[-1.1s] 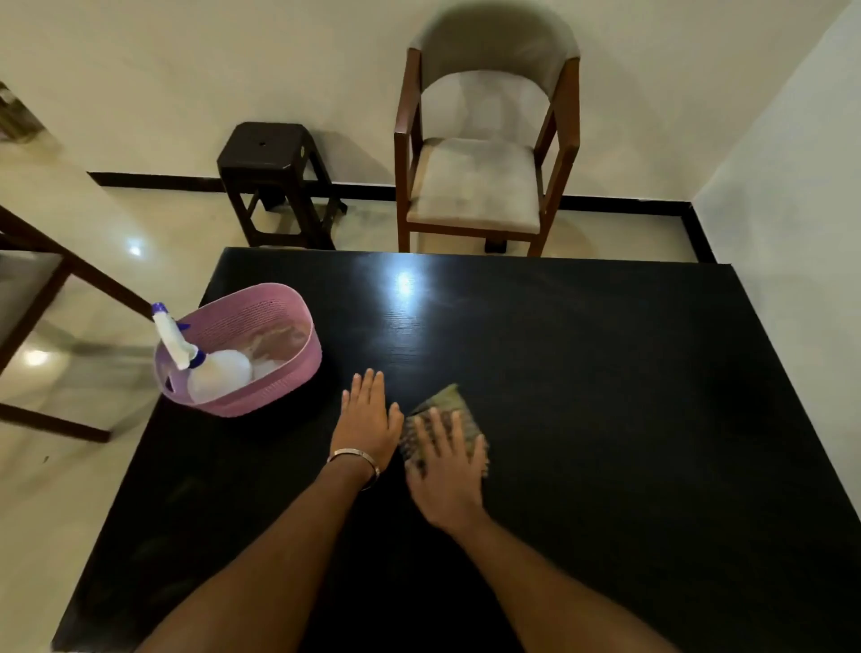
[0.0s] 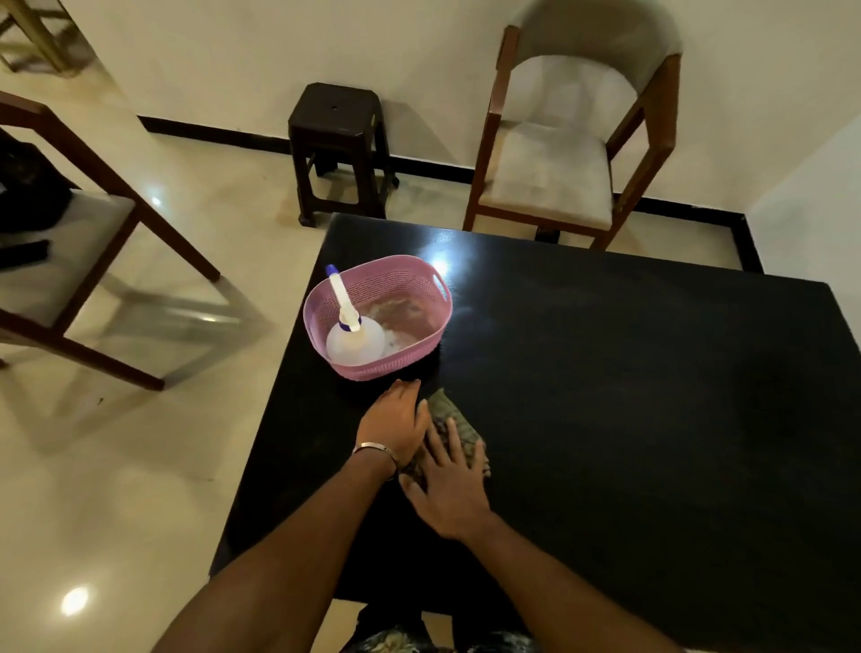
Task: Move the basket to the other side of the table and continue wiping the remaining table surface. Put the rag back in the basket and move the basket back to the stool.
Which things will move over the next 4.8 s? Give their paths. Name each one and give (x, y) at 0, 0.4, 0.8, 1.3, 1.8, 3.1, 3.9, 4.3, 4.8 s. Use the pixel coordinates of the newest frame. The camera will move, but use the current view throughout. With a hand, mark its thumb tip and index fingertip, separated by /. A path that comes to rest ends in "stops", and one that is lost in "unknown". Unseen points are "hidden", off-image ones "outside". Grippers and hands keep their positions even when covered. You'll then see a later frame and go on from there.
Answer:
checkered rag: (451, 434) (434, 450) (407, 461) (378, 455) (439, 417) (413, 305) (406, 310) stops
left hand: (423, 399)/(416, 376) (418, 432)/(416, 413) (389, 445)/(391, 417) (357, 444)/(354, 409) (419, 415)/(423, 410) (402, 304)/(401, 309) (409, 341)/(413, 339) (316, 380)/(320, 396) (331, 330)/(331, 343)
right hand: (402, 472)/(410, 430) (442, 459)/(470, 426) (408, 468)/(431, 444) (385, 462)/(385, 446) (451, 409)/(453, 401) (410, 300)/(408, 305) (460, 319)/(458, 324) (455, 318)/(464, 319) (436, 315)/(441, 313)

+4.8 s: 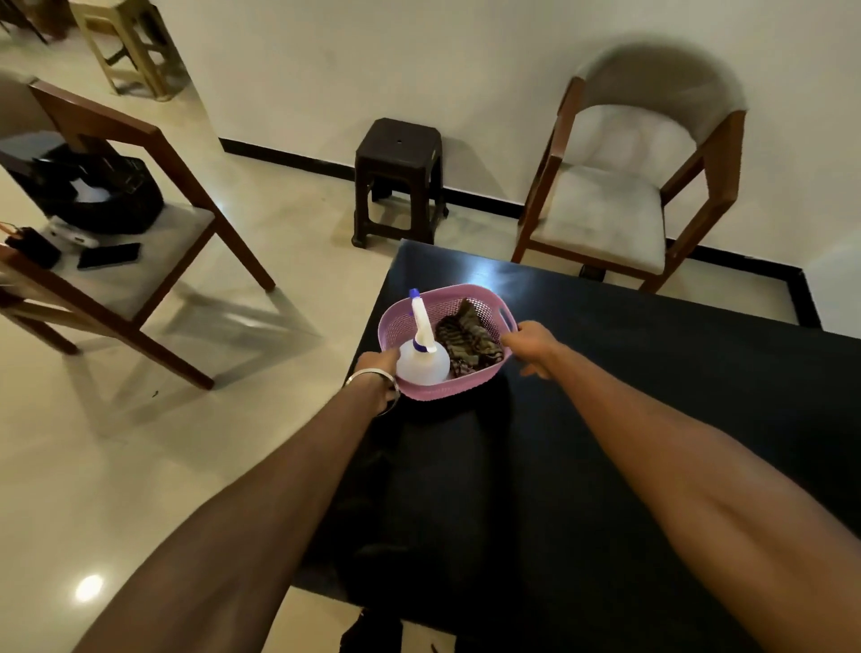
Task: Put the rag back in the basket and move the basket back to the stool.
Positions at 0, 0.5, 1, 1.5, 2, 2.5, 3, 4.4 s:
checkered rag: (467, 339) (464, 344) (407, 311) (309, 256) (283, 196) (331, 136) (373, 100) (408, 127)
pink plastic basket: (447, 342) (443, 344) (384, 311) (294, 255) (268, 196) (318, 135) (362, 100) (399, 132)
white spray bottle with blue nozzle: (424, 349) (415, 348) (340, 308) (236, 238) (212, 174) (279, 110) (335, 75) (383, 113)
left hand: (403, 348)/(399, 361) (395, 357)/(383, 357) (321, 327)/(317, 324) (220, 256)/(223, 253) (199, 186)/(201, 188) (265, 127)/(263, 125) (323, 81)/(322, 85) (373, 113)/(373, 120)
right hand: (501, 344)/(504, 343) (494, 346)/(488, 353) (432, 323)/(426, 320) (323, 262)/(324, 263) (291, 203)/(298, 203) (339, 138)/(342, 141) (376, 98)/(379, 102) (415, 131)/(422, 131)

